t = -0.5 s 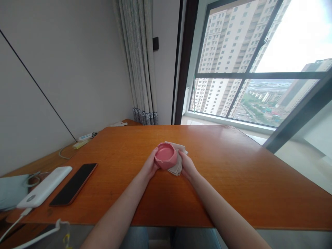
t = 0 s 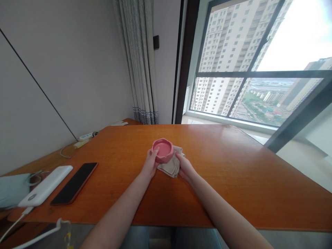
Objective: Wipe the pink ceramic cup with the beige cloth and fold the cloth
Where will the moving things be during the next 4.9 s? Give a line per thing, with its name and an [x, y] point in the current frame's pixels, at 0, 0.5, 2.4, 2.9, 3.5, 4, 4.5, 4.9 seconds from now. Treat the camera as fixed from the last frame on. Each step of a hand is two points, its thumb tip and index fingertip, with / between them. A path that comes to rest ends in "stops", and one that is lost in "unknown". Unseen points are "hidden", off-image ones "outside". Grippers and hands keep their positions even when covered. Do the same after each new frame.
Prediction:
pink ceramic cup: [163, 151] [175, 157] [173, 156] [171, 161] [171, 162] [166, 153] [172, 160] [163, 151]
beige cloth: [172, 164] [183, 167] hidden hidden [180, 174] [175, 164] [179, 171] [172, 164]
left hand: [159, 148]/[158, 146] [169, 155]/[166, 149] [160, 148]/[166, 153] [165, 150]/[170, 153] [163, 150]/[171, 155] [160, 147]/[163, 147] [167, 153]/[169, 153] [160, 148]/[160, 149]

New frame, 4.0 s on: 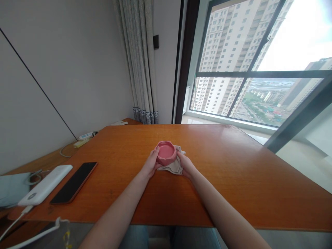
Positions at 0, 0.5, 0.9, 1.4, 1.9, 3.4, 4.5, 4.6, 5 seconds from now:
pink ceramic cup: [166, 153] [171, 160] [163, 151] [161, 149] [168, 153] [222, 154] stops
beige cloth: [174, 164] [179, 170] [172, 164] [167, 171] [169, 171] [169, 171] [166, 165] [169, 163] [169, 160]
left hand: [160, 147]/[163, 146] [167, 153]/[169, 153] [159, 148]/[159, 148] [156, 147]/[158, 146] [164, 150]/[164, 149] [165, 153]/[167, 155] [172, 160]/[171, 158] [167, 154]/[167, 154] [148, 156]/[146, 156]
right hand: [174, 150]/[171, 151] [176, 150]/[174, 152] [175, 153]/[170, 151] [171, 164]/[168, 163] [175, 150]/[174, 146] [231, 145]/[234, 149] [170, 158]/[171, 160] [177, 154]/[177, 157] [190, 157]/[191, 155]

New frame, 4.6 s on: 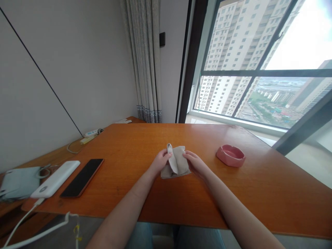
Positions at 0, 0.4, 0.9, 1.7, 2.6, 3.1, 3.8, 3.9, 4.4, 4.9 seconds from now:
beige cloth: [175, 163] [174, 159] [174, 159] [175, 161] [173, 161] [174, 160] [179, 164] [180, 164] [184, 164] [185, 165]
left hand: [173, 153]/[173, 153] [154, 154]/[151, 154] [151, 153]/[149, 156] [151, 153]/[151, 155] [153, 155]/[150, 151] [154, 150]/[152, 145] [173, 152]/[169, 141] [177, 156]/[173, 143] [179, 165]/[180, 154] [181, 172]/[180, 157]
right hand: [183, 153]/[183, 156] [195, 157]/[197, 155] [195, 159]/[198, 156] [201, 170]/[200, 168] [185, 161]/[186, 163] unknown

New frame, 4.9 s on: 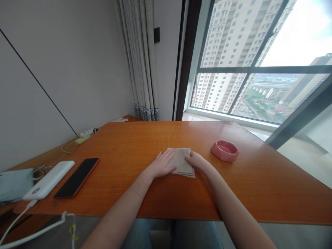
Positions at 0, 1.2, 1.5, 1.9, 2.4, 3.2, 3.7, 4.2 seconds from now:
beige cloth: [179, 162] [223, 175] [241, 178] [248, 180] stops
left hand: [176, 169]/[175, 154] [175, 164]/[174, 154] [174, 165]/[172, 156] [174, 165]/[173, 157] [165, 158]/[170, 158] [166, 164]/[170, 164] [172, 164]/[166, 167] [172, 165]/[166, 167]
right hand: [187, 158]/[184, 157] [231, 165]/[229, 158] [252, 169]/[247, 160] [222, 162]/[219, 154] [162, 158]/[154, 152] [166, 161]/[160, 158] [203, 147]/[203, 140] [221, 156]/[229, 159]

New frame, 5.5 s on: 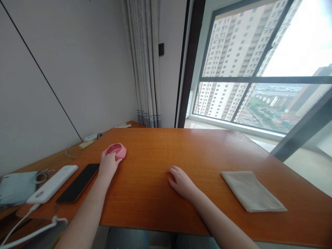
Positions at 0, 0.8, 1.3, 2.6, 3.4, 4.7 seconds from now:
beige cloth: [251, 191] [251, 191] [245, 190] [100, 181] [93, 185] [93, 185]
left hand: [121, 159]/[118, 158] [116, 158]/[113, 155] [117, 155]/[112, 155] [95, 175]/[92, 177] [134, 170]/[135, 166] [172, 172]/[175, 173]
right hand: [170, 178]/[166, 175] [208, 170]/[207, 165] [248, 182]/[251, 183] [173, 192]/[171, 188] [173, 180]/[169, 177] [171, 169]/[168, 169]

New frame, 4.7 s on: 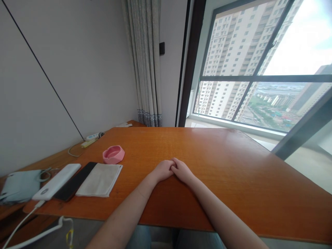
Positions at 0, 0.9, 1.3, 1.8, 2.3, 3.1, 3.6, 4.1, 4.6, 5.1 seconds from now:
pink ceramic cup: [114, 154] [114, 154] [115, 154] [123, 150] [170, 158] [174, 163] stops
beige cloth: [100, 180] [100, 180] [100, 180] [100, 180] [100, 180] [100, 180] [103, 181] [105, 179] [163, 157] [185, 151]
left hand: [174, 170]/[177, 170] [146, 148]/[145, 144] [120, 152]/[116, 152] [129, 156]/[129, 153] [175, 170]/[173, 167] [118, 161]/[117, 158] [97, 172]/[91, 176] [99, 172]/[95, 175] [150, 145]/[150, 142] [168, 144]/[167, 147]
right hand: [173, 167]/[170, 167] [173, 167]/[169, 158] [173, 167]/[168, 160] [174, 166]/[170, 158] [179, 154]/[177, 152] [180, 155]/[177, 154] [179, 155]/[176, 155] [180, 155]/[176, 155] [186, 148]/[178, 145] [185, 150]/[184, 147]

